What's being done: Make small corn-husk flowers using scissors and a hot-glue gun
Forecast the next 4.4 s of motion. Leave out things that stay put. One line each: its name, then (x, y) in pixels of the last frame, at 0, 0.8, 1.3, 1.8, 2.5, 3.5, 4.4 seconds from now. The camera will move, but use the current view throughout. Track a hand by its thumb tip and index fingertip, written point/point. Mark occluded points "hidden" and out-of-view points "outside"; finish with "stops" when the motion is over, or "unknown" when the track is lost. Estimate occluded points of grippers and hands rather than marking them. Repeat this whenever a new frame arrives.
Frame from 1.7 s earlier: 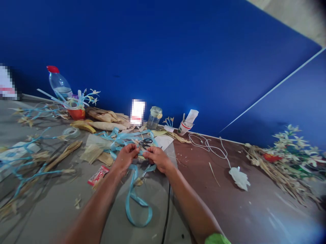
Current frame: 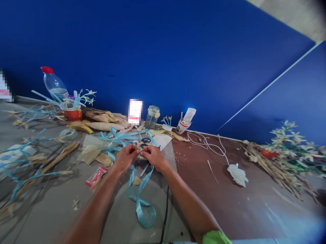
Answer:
long light-blue ribbon: (140, 199) (139, 199) (138, 200) (137, 201) (137, 201) (137, 197) (146, 196)
right hand: (141, 153)/(141, 154) (140, 153)/(139, 154) (142, 155)/(139, 154) (140, 155)/(140, 155) (139, 155)/(143, 156) (142, 154)/(144, 155) (155, 156)/(153, 158)

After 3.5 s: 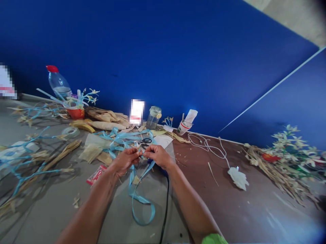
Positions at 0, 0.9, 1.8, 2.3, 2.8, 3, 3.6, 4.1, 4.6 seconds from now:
small corn-husk flower: (139, 148) (137, 145) (136, 146) (128, 142) (116, 135) (127, 141) (136, 143) stops
long light-blue ribbon: (138, 197) (146, 195) (147, 197) (145, 194) (142, 160) (143, 166) (141, 170) stops
blue hot-glue gun: (162, 171) (162, 171) (158, 163) (164, 162) (176, 149) (187, 141) (158, 157) (151, 161) (149, 162)
left hand: (144, 153)/(141, 155) (141, 150)/(138, 151) (141, 151)/(138, 152) (134, 148)/(133, 147) (124, 143)/(122, 140) (132, 148)/(130, 147) (137, 147)/(136, 149) stops
right hand: (143, 154)/(145, 154) (156, 156)/(153, 158) (158, 175)/(158, 161) (166, 165)/(161, 156) (174, 153)/(176, 145) (181, 142)/(184, 139) (162, 161)/(155, 160) (156, 166)/(150, 165) (153, 168)/(150, 167)

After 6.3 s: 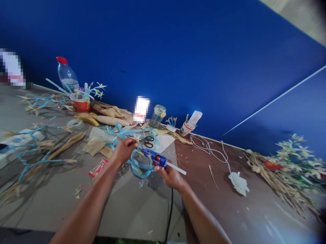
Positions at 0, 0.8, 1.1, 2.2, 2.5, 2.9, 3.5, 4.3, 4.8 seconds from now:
long light-blue ribbon: (141, 167) (141, 167) (142, 167) (144, 167) (144, 167) (145, 166) (148, 170) stops
blue hot-glue gun: (156, 159) (157, 158) (157, 158) (166, 151) (166, 151) (166, 156) (171, 149) stops
right hand: (155, 166)/(152, 167) (155, 166)/(152, 167) (156, 166)/(153, 166) (164, 157)/(168, 154) (164, 157)/(169, 156) (164, 149)/(166, 147) (142, 147)/(145, 149) (143, 148)/(148, 151) (146, 146)/(149, 153)

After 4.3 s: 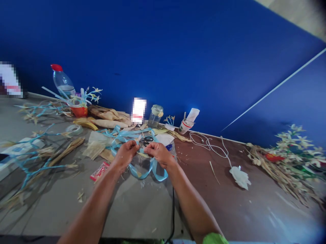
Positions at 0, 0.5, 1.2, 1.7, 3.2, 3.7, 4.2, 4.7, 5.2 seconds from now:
small corn-husk flower: (139, 142) (139, 141) (137, 141) (137, 141) (135, 139) (132, 138) (132, 138) (129, 137) (127, 136)
long light-blue ribbon: (151, 170) (150, 169) (150, 168) (150, 168) (148, 168) (144, 170) (139, 174) (142, 173) (145, 170)
black-handled scissors: (147, 140) (147, 140) (147, 140) (147, 140) (153, 138) (156, 161) (148, 163) (157, 154) (162, 150)
left hand: (141, 146)/(137, 149) (141, 146)/(138, 149) (140, 144)/(141, 146) (141, 145)/(139, 147) (138, 143)/(134, 146) (136, 142)/(132, 145) (137, 142)/(132, 145) (135, 141)/(130, 144) (133, 139)/(129, 143)
right hand: (142, 149)/(147, 151) (145, 146)/(148, 154) (151, 139)/(148, 142) (152, 139)/(148, 141) (151, 143)/(151, 135) (161, 166)/(152, 164) (150, 164)/(143, 166) (163, 151)/(151, 155) (167, 144)/(157, 150)

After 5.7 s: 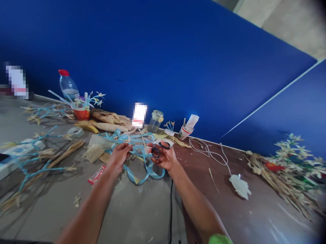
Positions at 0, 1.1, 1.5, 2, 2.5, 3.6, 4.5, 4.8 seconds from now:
small corn-husk flower: (129, 141) (130, 141) (133, 141) (136, 141) (132, 140) (139, 143) stops
long light-blue ribbon: (146, 171) (137, 178) stops
black-handled scissors: (156, 148) (149, 170) (147, 166) (148, 166) (148, 168) stops
left hand: (135, 145)/(131, 148) (135, 145)/(131, 148) (137, 146)/(133, 149) (139, 147)/(137, 150) (136, 145)/(135, 146) (141, 148)/(138, 151) (144, 148)/(140, 153) (143, 148)/(140, 153)
right hand: (160, 141)/(150, 146) (152, 174)/(143, 175) (149, 169)/(140, 172) (152, 169)/(140, 170) (155, 171)/(141, 172) (144, 177)/(140, 172) (142, 176)/(142, 172) (142, 177)/(142, 174)

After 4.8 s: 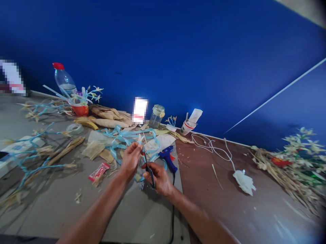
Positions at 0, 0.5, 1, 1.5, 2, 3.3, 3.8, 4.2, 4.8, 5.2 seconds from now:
small corn-husk flower: (140, 140) (140, 140) (141, 140) (142, 141) (142, 141) (144, 143) (144, 143) (148, 145) stops
black-handled scissors: (147, 165) (147, 165) (148, 166) (148, 167) (148, 167) (149, 168) (149, 168) (152, 170) stops
left hand: (144, 144)/(141, 149) (143, 144)/(140, 149) (143, 145)/(142, 151) (144, 146)/(143, 152) (145, 146)/(142, 151) (147, 149)/(144, 154) (146, 149)/(145, 153) (151, 151)/(148, 156) stops
right hand: (142, 174)/(143, 171) (143, 174)/(144, 173) (143, 175)/(145, 173) (142, 177)/(145, 174) (141, 176)/(147, 177) (143, 178)/(146, 178) (143, 177)/(147, 178) (147, 180)/(145, 176) (145, 178)/(149, 177) (146, 179)/(149, 178)

